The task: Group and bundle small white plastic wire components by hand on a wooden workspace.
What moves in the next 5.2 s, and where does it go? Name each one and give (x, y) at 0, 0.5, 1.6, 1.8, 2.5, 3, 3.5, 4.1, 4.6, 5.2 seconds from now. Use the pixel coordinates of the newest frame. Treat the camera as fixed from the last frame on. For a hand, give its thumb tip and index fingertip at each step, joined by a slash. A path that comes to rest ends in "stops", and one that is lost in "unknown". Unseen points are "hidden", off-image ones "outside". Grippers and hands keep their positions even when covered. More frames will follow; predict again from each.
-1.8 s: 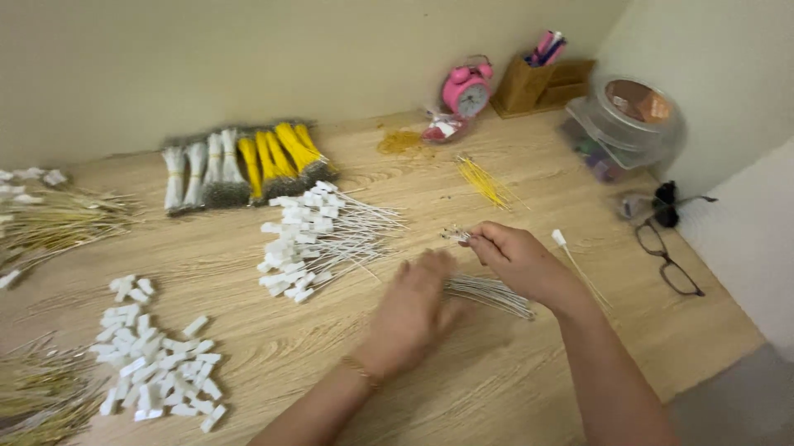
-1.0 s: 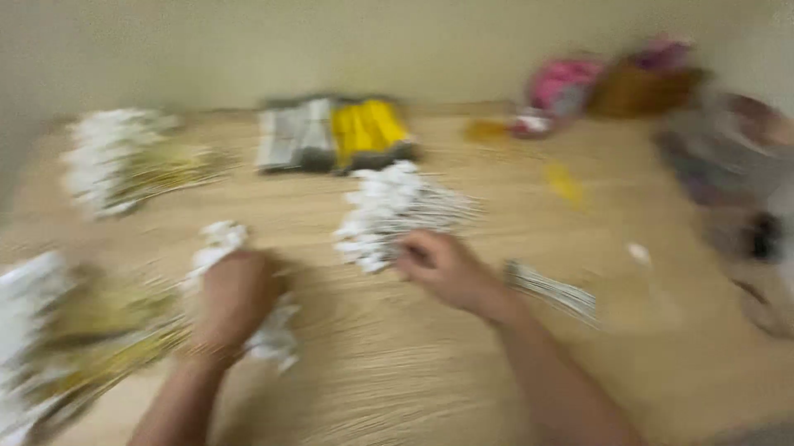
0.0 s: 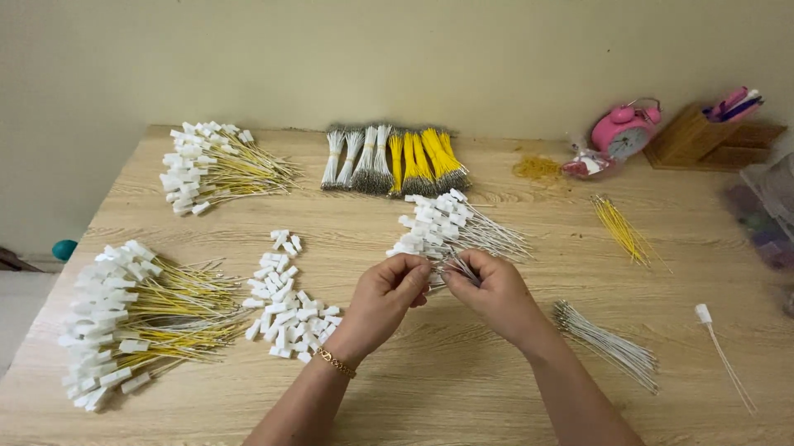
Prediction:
small bunch of white wires: (462, 266) (460, 267) (455, 270) (453, 271) (446, 267) (471, 247) (473, 259) (456, 268) (461, 273) (457, 276)
white plastic connector: hidden (425, 267) (418, 268) (419, 267) (423, 258) (460, 232) hidden hidden hidden hidden
left hand: (425, 269)/(432, 269) (420, 263)/(429, 272) (402, 248)/(418, 260) (407, 248)/(418, 261) (417, 259)/(417, 255) (303, 240)/(293, 240) (299, 244)/(297, 241) (377, 255)/(370, 245) (405, 252)/(414, 248) (412, 258)/(415, 257)
right hand: (448, 281)/(445, 272) (449, 279)/(445, 275) (440, 280)/(445, 283) (441, 281)/(443, 278) (443, 281)/(443, 278) (465, 253)/(457, 235) (456, 272)/(453, 261) (442, 279)/(438, 269) (447, 282)/(447, 269) (444, 282)/(436, 270)

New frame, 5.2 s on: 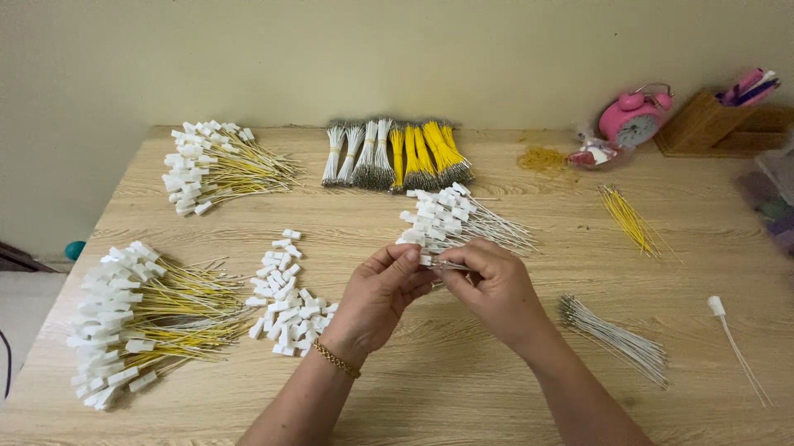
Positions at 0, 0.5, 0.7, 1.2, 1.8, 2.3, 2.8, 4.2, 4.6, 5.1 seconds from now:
small bunch of white wires: (457, 268) (454, 269) (455, 268) (450, 267) (460, 242) (468, 250) (464, 256) (459, 266) (450, 266) (448, 258)
white plastic connector: (424, 260) (425, 262) (423, 260) (426, 261) (444, 232) hidden hidden hidden hidden hidden
left hand: (412, 251)/(416, 250) (417, 255)/(418, 254) (415, 254)/(417, 255) (421, 256)/(420, 256) (288, 233)/(282, 236) (412, 249)/(417, 236) (429, 259)/(437, 260) (416, 251)/(416, 254) (423, 256)/(419, 258) (391, 239)/(379, 216)
right hand: (444, 274)/(436, 262) (447, 278)/(445, 271) (449, 276)/(446, 270) (446, 276)/(442, 268) (463, 249)/(452, 243) (451, 259)/(451, 253) (451, 267)/(448, 264) (448, 275)/(443, 269) (447, 275)/(444, 265) (443, 268)/(441, 262)

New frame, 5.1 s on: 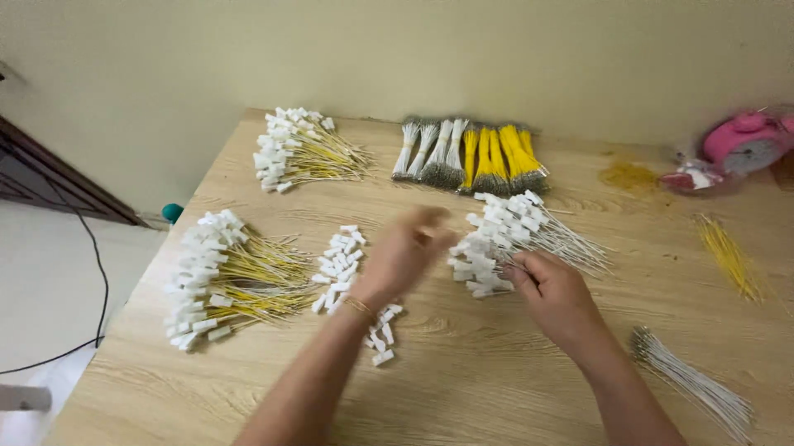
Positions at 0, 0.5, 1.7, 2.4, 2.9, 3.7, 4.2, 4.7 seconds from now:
small bunch of white wires: (516, 264) (538, 247) (545, 262) (551, 260) (542, 263) (527, 262) (529, 249) (542, 254)
white plastic connector: (499, 254) (531, 224) hidden hidden hidden hidden hidden hidden
white plastic connector: hidden hidden (495, 246) (500, 248) (505, 251) (501, 251) (522, 234) hidden
left hand: (459, 238)/(448, 213) (342, 228)/(353, 220) (493, 252)/(496, 239) (486, 238)/(492, 235) (490, 242)/(494, 237) (491, 248)/(491, 240) (366, 234)/(356, 234) (477, 243)/(475, 218)
right hand: (510, 274)/(507, 268) (532, 256)/(528, 235) (524, 265)/(520, 256) (531, 263)/(524, 257) (527, 270)/(520, 268) (519, 270)/(512, 265) (529, 255)/(518, 249) (520, 264)/(518, 250)

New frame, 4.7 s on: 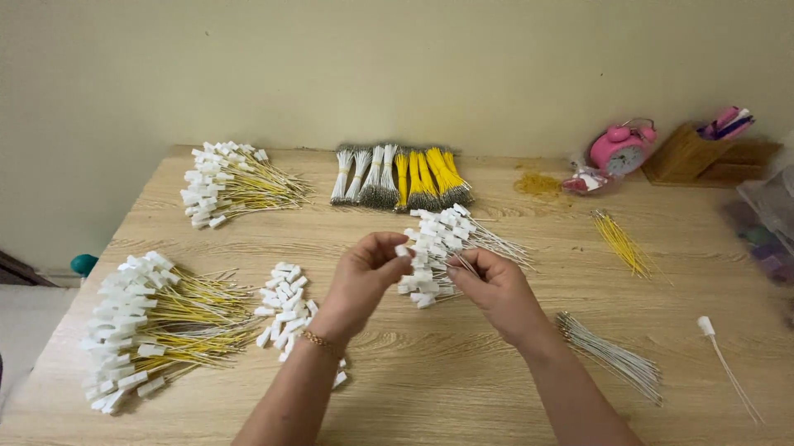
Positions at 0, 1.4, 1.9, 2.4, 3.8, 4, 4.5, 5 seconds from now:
white plastic connector: (402, 250) (432, 262) (435, 265) (455, 235) hidden hidden hidden hidden
white plastic connector: hidden hidden hidden hidden hidden (402, 263) (421, 269) (423, 270)
left hand: (409, 261)/(405, 237) (420, 259)/(423, 253) (428, 267)/(424, 257) (297, 276)/(291, 269) (363, 277)/(358, 269) (394, 271)/(393, 257) (413, 268)/(415, 258) (411, 268)/(414, 262)
right hand: (448, 275)/(445, 263) (452, 277)/(446, 270) (451, 278)/(449, 273) (460, 265)/(452, 252) (442, 280)/(438, 272) (445, 278)/(440, 276) (448, 274)/(443, 280) (452, 274)/(446, 282)

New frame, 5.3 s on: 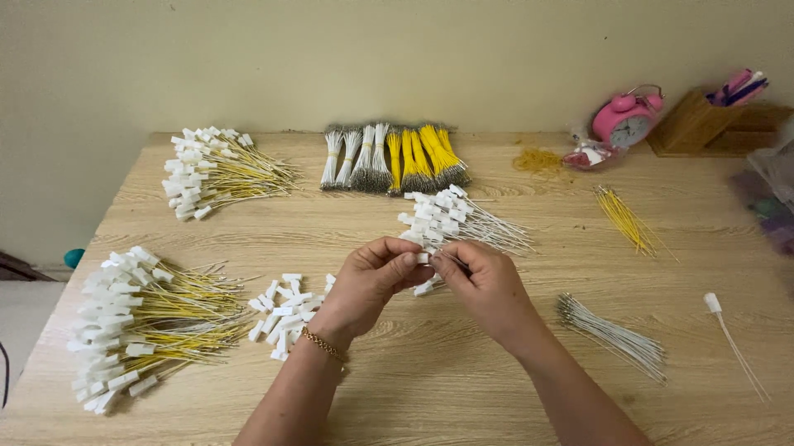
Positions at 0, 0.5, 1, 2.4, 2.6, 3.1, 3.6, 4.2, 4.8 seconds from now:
small bunch of white wires: (455, 261) (446, 260) (446, 245) (457, 257) (453, 258) (454, 259) (447, 259) (441, 251) (447, 257)
white plastic connector: (423, 258) (426, 257) (439, 235) hidden hidden hidden hidden hidden hidden
white plastic connector: hidden hidden hidden (415, 247) (418, 249) (420, 251) (423, 253) (434, 238) hidden
left hand: (411, 256)/(416, 248) (414, 257)/(416, 251) (337, 271)/(322, 265) (400, 244)/(404, 240) (404, 245)/(404, 243) (407, 248)/(411, 238) (411, 252)/(414, 242) (345, 271)/(341, 253) (362, 266)/(361, 255)
right hand: (440, 259)/(433, 265) (434, 265)/(433, 267) (448, 251)/(442, 249) (441, 260)/(436, 267) (441, 257)/(435, 268) (441, 261)/(433, 264) (438, 262)/(432, 262) (443, 254)/(437, 255) (448, 260)/(439, 254)

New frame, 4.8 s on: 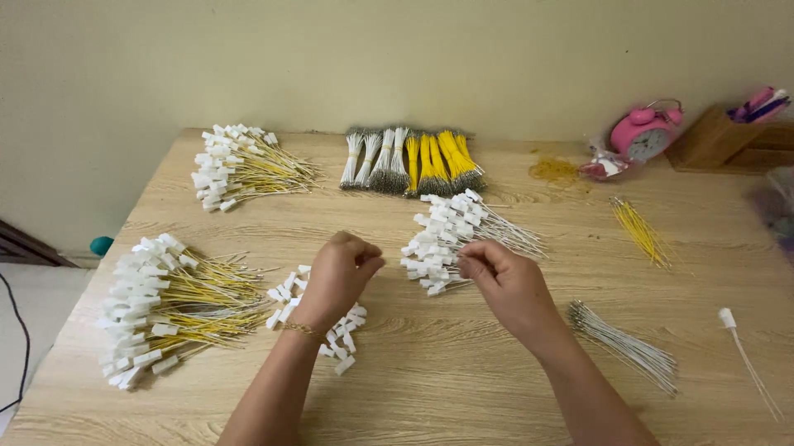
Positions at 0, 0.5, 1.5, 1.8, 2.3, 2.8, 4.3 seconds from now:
left hand: (380, 265)/(379, 254) (415, 245)/(420, 250) (418, 251)/(420, 255) (418, 251)/(420, 257) (421, 254)/(422, 258) (424, 254)/(426, 255) (410, 283)/(416, 277)
right hand: (467, 262)/(457, 256) (454, 272)/(446, 266) (455, 273)/(452, 277) (460, 273)/(451, 269) (450, 275)/(448, 276) (445, 271)/(447, 277) (632, 301)/(626, 300)

